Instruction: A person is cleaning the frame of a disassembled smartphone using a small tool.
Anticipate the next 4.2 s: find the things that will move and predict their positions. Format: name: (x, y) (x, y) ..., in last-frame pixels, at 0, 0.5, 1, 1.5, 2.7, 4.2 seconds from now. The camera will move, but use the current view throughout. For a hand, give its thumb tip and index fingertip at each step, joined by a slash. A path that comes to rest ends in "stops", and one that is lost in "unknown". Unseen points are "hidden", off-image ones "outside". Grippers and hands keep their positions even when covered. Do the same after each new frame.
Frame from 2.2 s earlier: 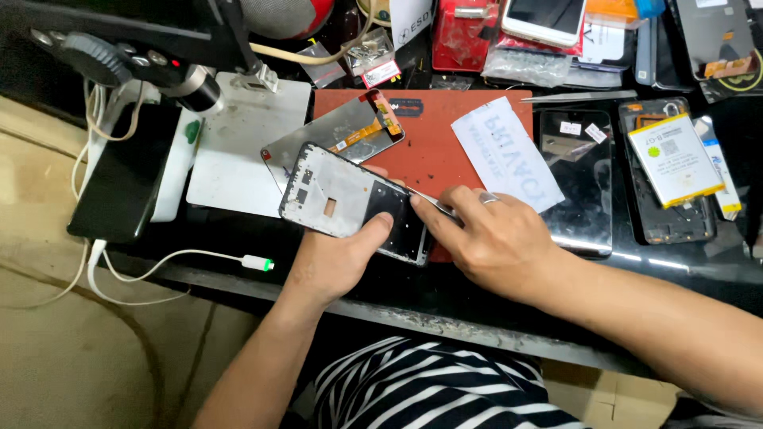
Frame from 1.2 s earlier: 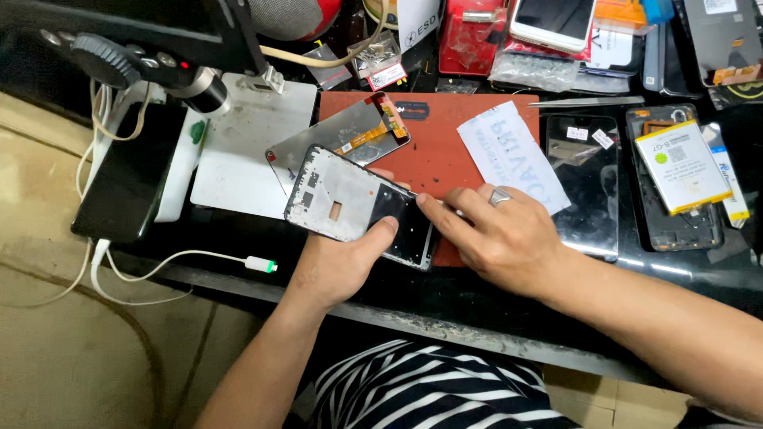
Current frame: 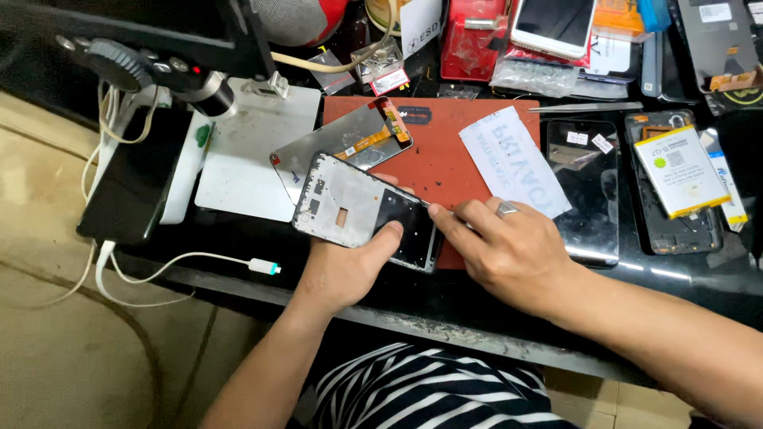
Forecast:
right hand: (466, 236)/(439, 217) (465, 229)/(438, 216) (464, 230)/(435, 214) (463, 219)/(432, 207) stops

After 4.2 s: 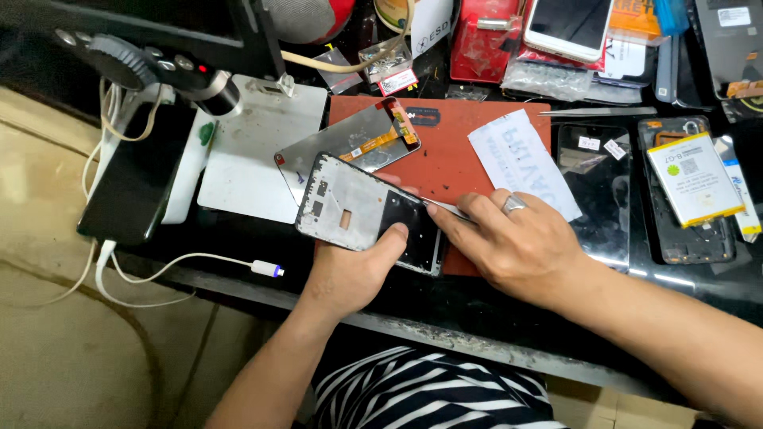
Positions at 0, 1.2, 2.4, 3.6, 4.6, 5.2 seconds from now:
silver and black smartphone frame: (371, 216) (371, 217) (357, 274) (366, 237) (362, 238) (360, 245)
thin metal scraping tool: (451, 210) (459, 183) hidden (454, 227) (462, 237) (429, 231)
left hand: (409, 217)/(400, 171) (399, 223)/(403, 182) (387, 276)/(367, 219) (393, 246)/(400, 210) (390, 247)/(385, 199) (388, 250)/(384, 211)
right hand: (468, 224)/(442, 211) (483, 198)/(455, 183) (481, 263)/(475, 257) (477, 242)/(454, 225) (475, 250)/(444, 227) (441, 248)/(413, 225)

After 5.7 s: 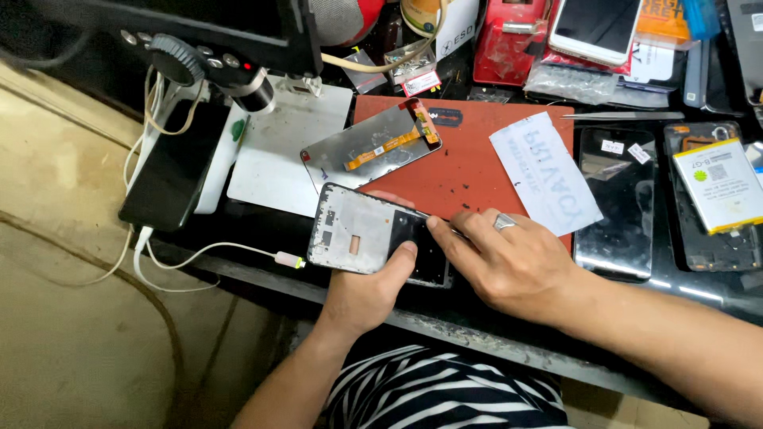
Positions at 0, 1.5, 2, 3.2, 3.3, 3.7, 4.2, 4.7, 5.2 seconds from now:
thin metal scraping tool: (451, 225) (439, 219) (435, 218) (435, 220) (431, 216) (424, 212) (446, 216) stops
left hand: (407, 241)/(406, 206) (400, 243)/(382, 193) stops
right hand: (464, 241)/(434, 219) (454, 232)/(435, 222) (446, 230)/(430, 224) (457, 236)/(427, 223) (451, 233)/(424, 221) (448, 224)/(416, 213) (458, 230)/(433, 221) stops

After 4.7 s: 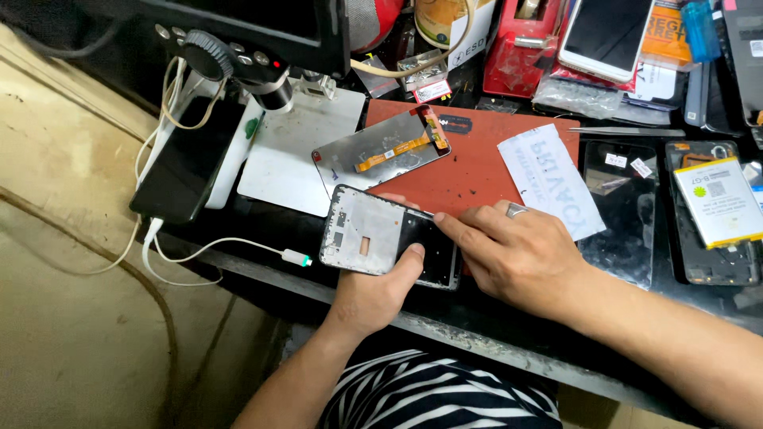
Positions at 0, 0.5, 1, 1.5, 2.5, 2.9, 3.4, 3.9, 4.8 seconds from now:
thin metal scraping tool: (453, 219) (453, 219) (442, 222) (441, 219) (417, 214) (427, 219) (413, 211) (433, 221) (417, 213)
left hand: (411, 245)/(396, 198) (410, 246)/(395, 199) (414, 248)/(398, 199) (413, 246)/(392, 189) (409, 246)/(396, 189) (409, 248)/(384, 192) stops
right hand: (466, 236)/(442, 226) (465, 236)/(442, 227) (463, 247)/(437, 225) (460, 241)/(434, 222) (430, 232)/(413, 218) (445, 246)/(423, 223) (432, 238)/(413, 219) (449, 244)/(434, 229) (433, 235)/(416, 218)

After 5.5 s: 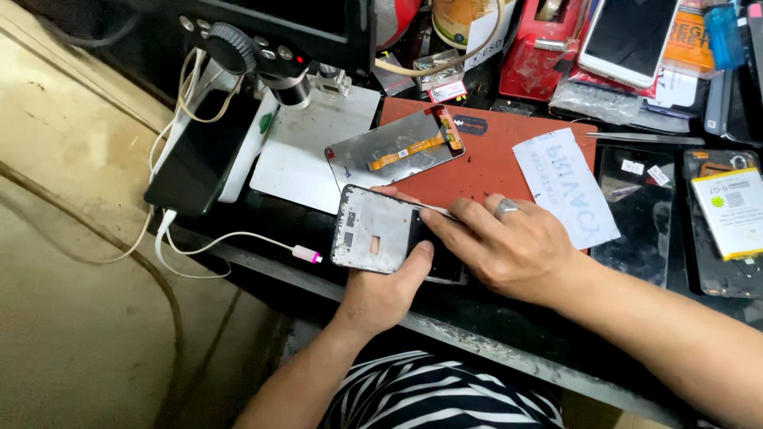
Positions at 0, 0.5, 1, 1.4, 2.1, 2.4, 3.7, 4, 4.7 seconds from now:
silver and black smartphone frame: (401, 235) (391, 234) (400, 234) (402, 233) (389, 238) (384, 239) (381, 251) (379, 252) (402, 214)
thin metal scraping tool: (441, 211) (459, 211) (459, 212) (439, 208) (456, 200) (447, 204) (441, 207) (429, 212) (468, 206)
left hand: (420, 246)/(388, 188) (416, 239)/(378, 193) (421, 240)/(388, 192) (420, 243)/(388, 193) (416, 240)/(375, 196) (416, 238)/(370, 196) (411, 242)/(367, 215) (406, 243)/(359, 220) (423, 227)/(426, 188)
right hand: (456, 230)/(438, 216) (466, 227)/(438, 211) (468, 226)/(447, 216) (450, 219)/(426, 211) (471, 213)/(453, 207) (466, 218)/(451, 214) (446, 224)/(424, 203) (436, 230)/(414, 209) (492, 223)/(464, 203)

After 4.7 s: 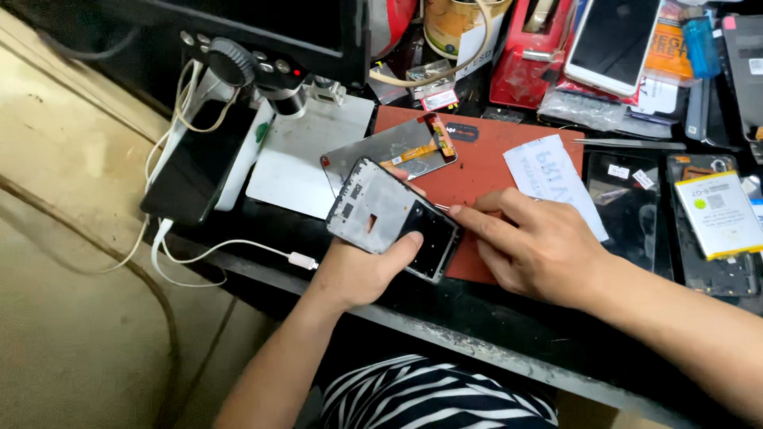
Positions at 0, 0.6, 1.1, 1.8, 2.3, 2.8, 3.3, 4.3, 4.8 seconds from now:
silver and black smartphone frame: (395, 222) (396, 216) (391, 217) (383, 216) (381, 217) (381, 213) (377, 215) (387, 215) (385, 217)
thin metal scraping tool: (459, 213) (451, 211) (432, 197) (427, 194) (414, 195) (408, 191) (406, 195) (411, 192) (392, 185)
left hand: (416, 234)/(419, 196) (414, 232)/(420, 190) (413, 231)/(414, 186) (405, 228)/(402, 182) (409, 220)/(374, 157) (405, 226)/(371, 157) (423, 217)/(398, 165) (387, 227)/(366, 169) (385, 225)/(366, 169)
right hand: (483, 229)/(455, 210) (470, 225)/(449, 206) (453, 215)/(426, 194) (449, 212)/(422, 190) (422, 209)/(393, 189) (412, 207)/(391, 189) (415, 204)/(393, 192) (431, 220)/(404, 197) (408, 212)/(386, 191)

